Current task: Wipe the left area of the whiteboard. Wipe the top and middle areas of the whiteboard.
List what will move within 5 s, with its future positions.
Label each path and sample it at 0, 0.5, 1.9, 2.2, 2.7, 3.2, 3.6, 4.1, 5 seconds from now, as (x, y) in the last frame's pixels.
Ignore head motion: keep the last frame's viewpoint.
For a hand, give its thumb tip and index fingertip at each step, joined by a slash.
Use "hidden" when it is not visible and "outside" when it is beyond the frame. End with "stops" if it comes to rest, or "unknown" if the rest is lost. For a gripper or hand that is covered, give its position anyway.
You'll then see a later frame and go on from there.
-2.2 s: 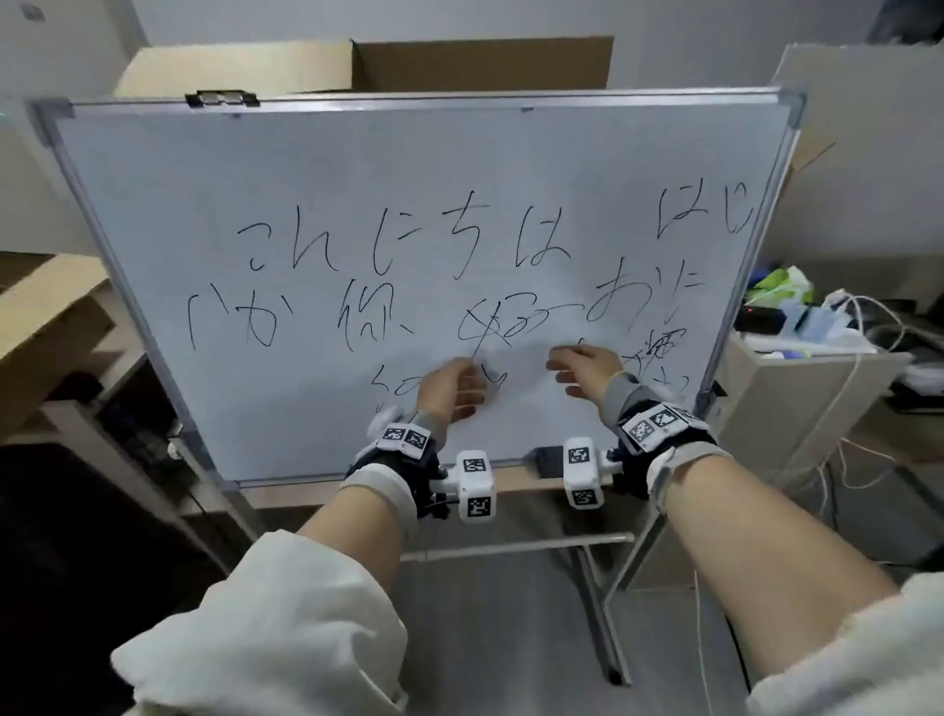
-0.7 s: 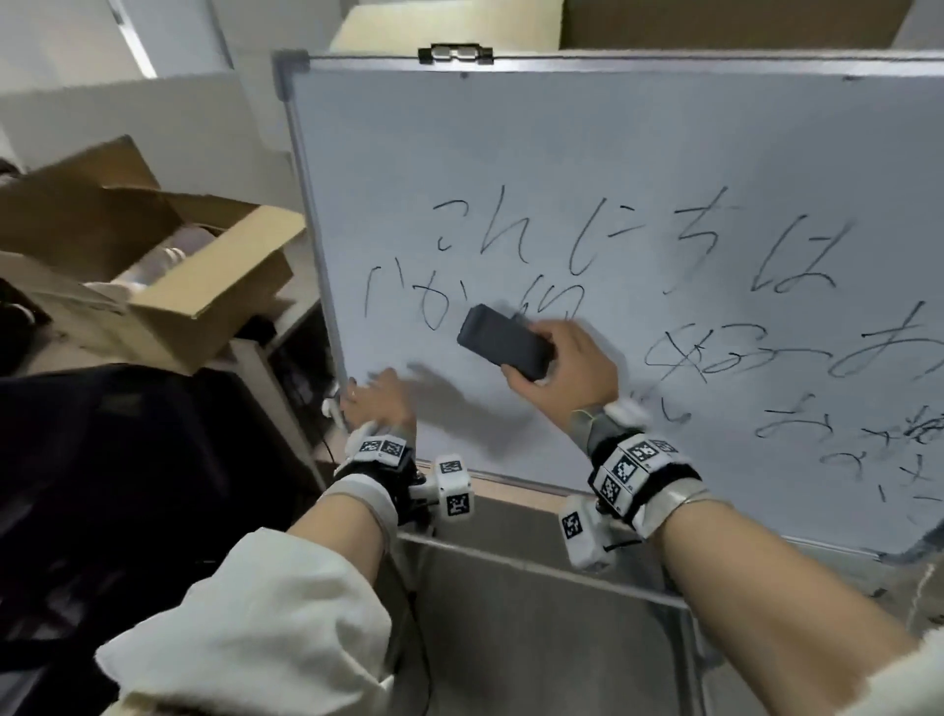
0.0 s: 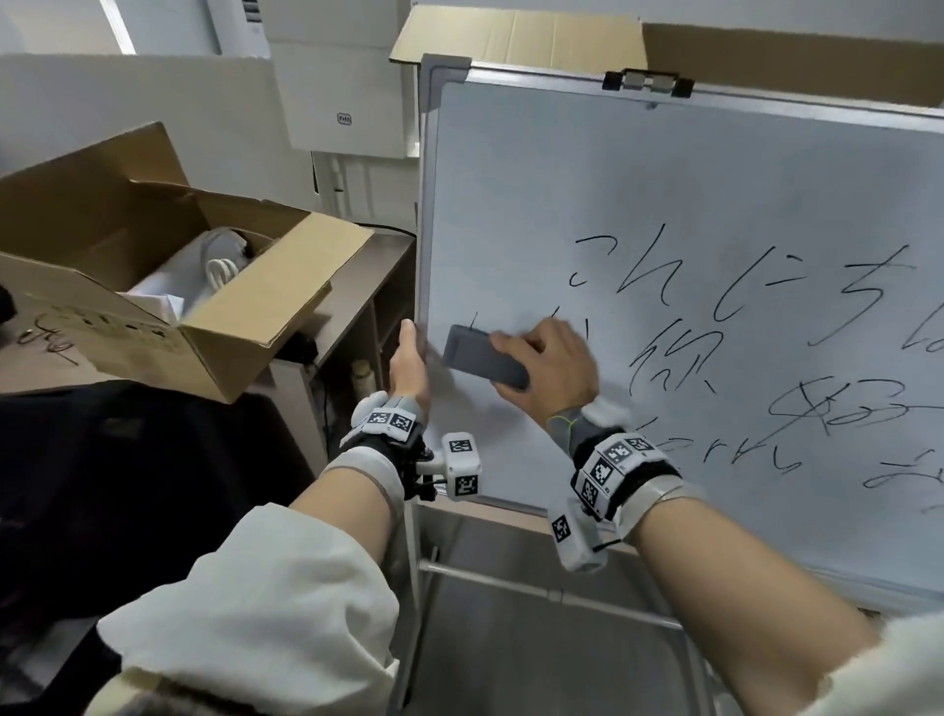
dark gray whiteboard eraser: (488, 357) (473, 378) (628, 220) (574, 360) (576, 314) (610, 223) (614, 237) (710, 217) (884, 209)
left hand: (407, 315)/(423, 340) (419, 314)/(442, 345) (424, 256)/(446, 274) (423, 246)/(441, 280) (420, 246)/(434, 281) (419, 247)/(438, 283) (417, 249)/(436, 283) (413, 256)/(432, 283) (695, 121)/(670, 48)
right hand: (502, 382)/(499, 341) (492, 410)/(484, 359) (623, 257)/(647, 212) (574, 390)/(576, 342) (574, 345)/(583, 295) (591, 271)/(618, 211) (598, 283)/(628, 229) (677, 260)/(719, 209) (798, 249)/(839, 192)

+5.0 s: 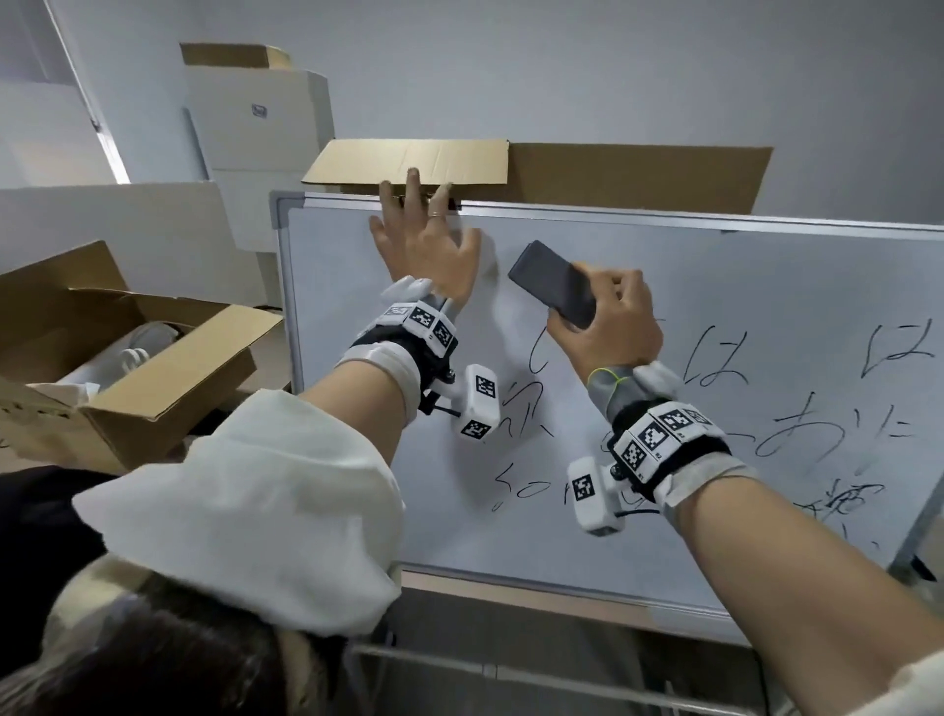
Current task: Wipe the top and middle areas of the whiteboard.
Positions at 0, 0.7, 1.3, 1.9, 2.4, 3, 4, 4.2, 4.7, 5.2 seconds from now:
dark gray whiteboard eraser: (553, 283) (568, 301) (600, 374) (665, 322) (684, 336) (746, 345) (841, 336) (862, 353) (920, 337) outside
left hand: (467, 226)/(443, 179) (468, 227)/(458, 201) (558, 218)/(557, 206) (578, 229)/(564, 210) (610, 219)/(603, 207) (677, 224)/(663, 210) (812, 221)/(790, 225) (819, 230)/(789, 221) (852, 227)/(818, 223) (929, 222)/(882, 227)
right hand: (555, 313)/(572, 270) (566, 337)/(586, 292) (601, 407)/(609, 359) (666, 357)/(684, 312) (688, 373)/(699, 326) (748, 380)/(762, 331) (838, 371)/(860, 325) (871, 387)/(888, 342) (925, 373)/(943, 328) outside

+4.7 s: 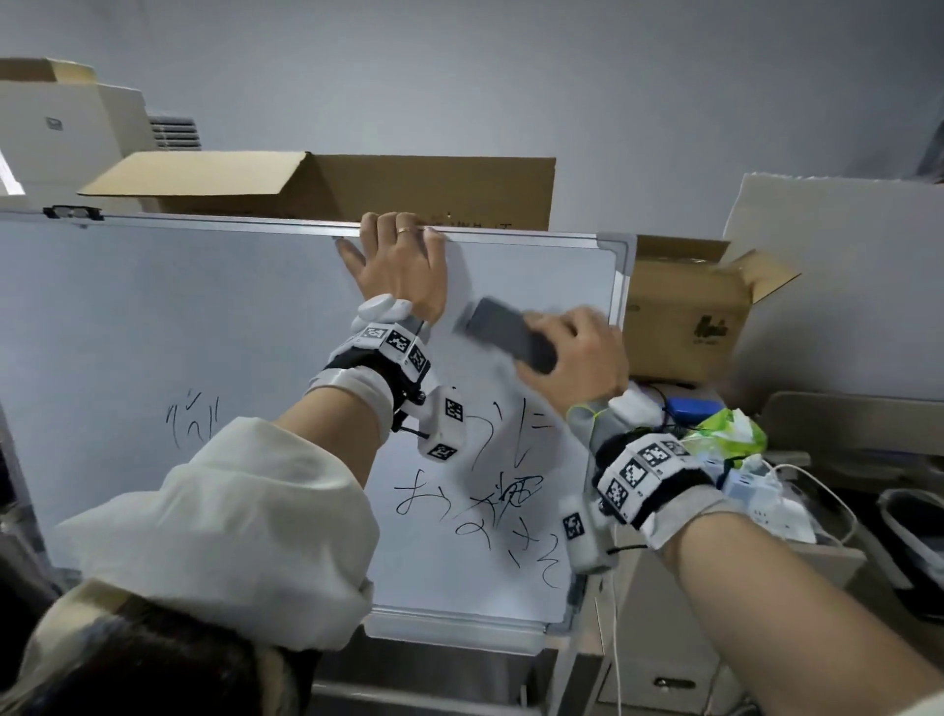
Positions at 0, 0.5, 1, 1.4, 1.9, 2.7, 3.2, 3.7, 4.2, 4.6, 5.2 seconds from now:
dark gray whiteboard eraser: (510, 335) (552, 324) (579, 330) (540, 355) (522, 367) (451, 402) (462, 404) (490, 401) (407, 405) (271, 399) (297, 336)
left hand: (426, 232)/(423, 229) (485, 227)/(482, 232) (489, 232)/(484, 235) (490, 241)/(478, 233) (483, 245)/(480, 228) (410, 255)/(406, 223) (414, 255)/(414, 224) (422, 258)/(421, 229) (297, 248)/(309, 217) (183, 251)/(191, 215) (186, 239)/(198, 224)
right hand: (516, 369)/(530, 326) (556, 360)/(574, 317) (571, 370)/(594, 333) (538, 393)/(560, 355) (515, 400)/(543, 365) (428, 425)/(475, 417) (439, 422)/(487, 421) (464, 420)/(511, 421) (380, 420)/(424, 424) (243, 415)/(288, 417) (281, 359)/(318, 340)

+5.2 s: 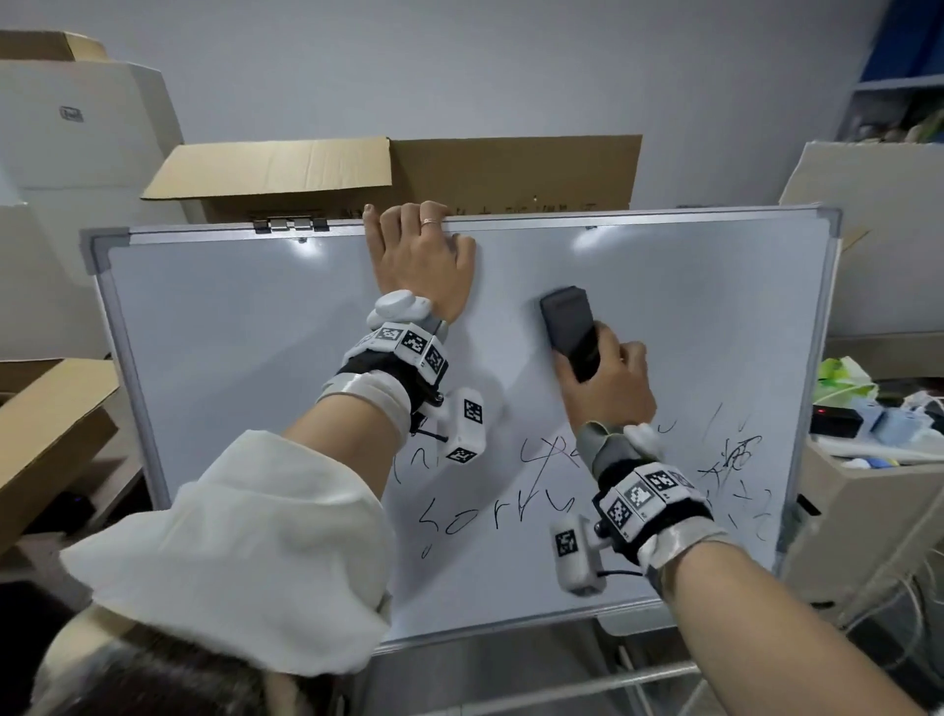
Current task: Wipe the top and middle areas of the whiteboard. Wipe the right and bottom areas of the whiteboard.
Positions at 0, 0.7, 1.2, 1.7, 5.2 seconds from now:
dark gray whiteboard eraser: (571, 331) (545, 341) (389, 468) (403, 487) (548, 469)
left hand: (454, 236)/(446, 218) (428, 261)/(405, 213) (252, 480)/(193, 479) (259, 503)/(209, 517) (465, 568)/(455, 578)
right hand: (559, 356)/(592, 332) (539, 370)/(559, 327) (402, 497)/(401, 448) (417, 515)/(417, 471) (573, 492)/(562, 458)

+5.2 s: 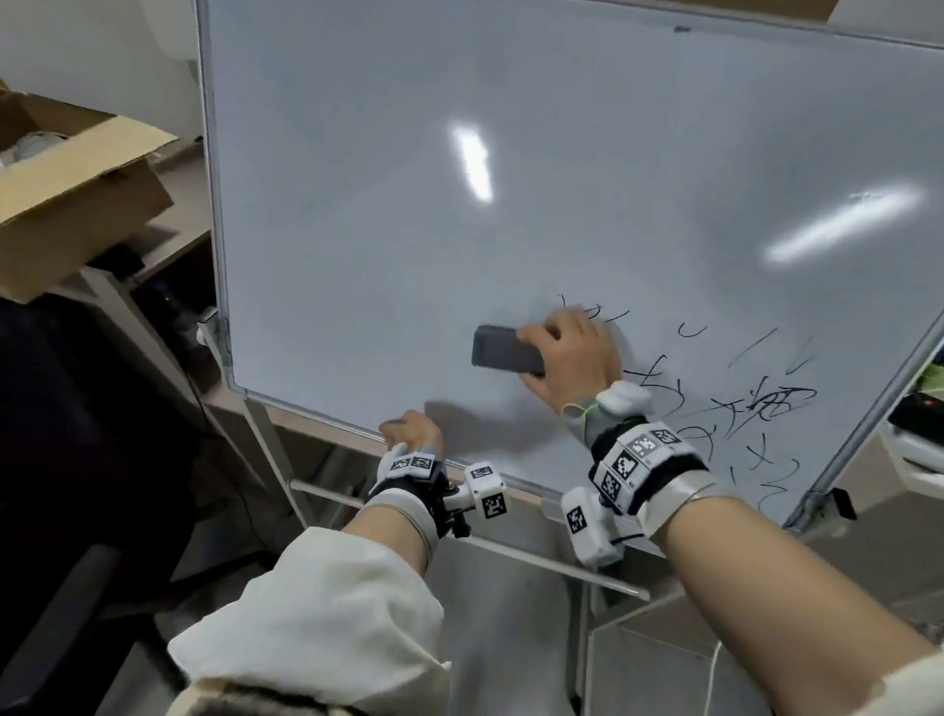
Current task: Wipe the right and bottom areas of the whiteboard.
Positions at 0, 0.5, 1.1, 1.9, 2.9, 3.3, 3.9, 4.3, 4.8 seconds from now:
dark gray whiteboard eraser: (512, 350) (533, 406) (536, 388) (639, 304) (644, 403) (723, 315) (754, 333) (764, 354) (771, 391)
left hand: (407, 416)/(402, 423) (422, 425)/(417, 433) (437, 409)/(420, 423) (444, 409)/(419, 424) (539, 446)/(516, 441) (559, 455)/(528, 447) (554, 444)/(541, 452) (585, 450)/(563, 459) (622, 461)/(590, 473)
right hand: (531, 382)/(531, 344) (546, 439)/(550, 398) (546, 425)/(554, 384) (629, 346)/(661, 309) (658, 431)/(658, 386) (727, 354)/(744, 310) (751, 373)/(772, 331) (767, 391)/(783, 346) (779, 431)/(789, 387)

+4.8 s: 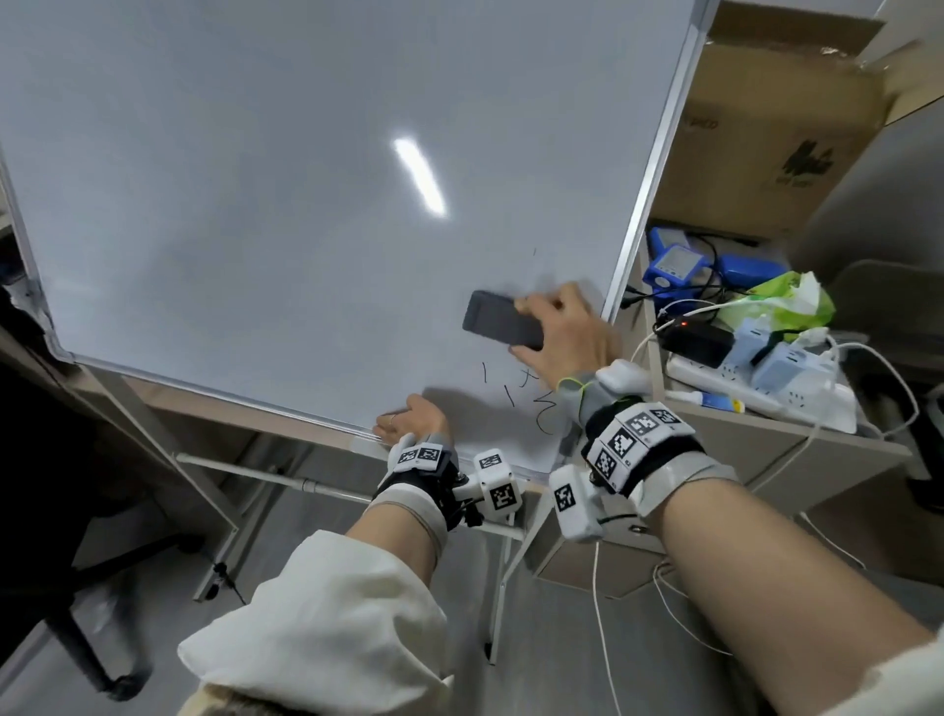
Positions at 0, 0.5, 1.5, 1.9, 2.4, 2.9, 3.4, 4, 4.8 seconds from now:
dark gray whiteboard eraser: (504, 320) (501, 412) (513, 441) (511, 319) (486, 312) (464, 326) (447, 329) (250, 353) (230, 387)
left hand: (408, 403)/(390, 419) (411, 400)/(384, 423) (409, 405)/(390, 418) (376, 390)/(373, 410) (370, 374)/(365, 411) (380, 368)/(380, 392) (344, 376)/(373, 395) (149, 372)/(171, 379) (129, 349)/(136, 370)
right hand: (513, 358)/(521, 315) (511, 445)/(517, 402) (523, 481)/(549, 440) (513, 360)/(544, 326) (493, 345)/(514, 308) (468, 365)/(491, 328) (452, 369)/(477, 336) (262, 392)/(278, 356) (234, 424)/(250, 383)

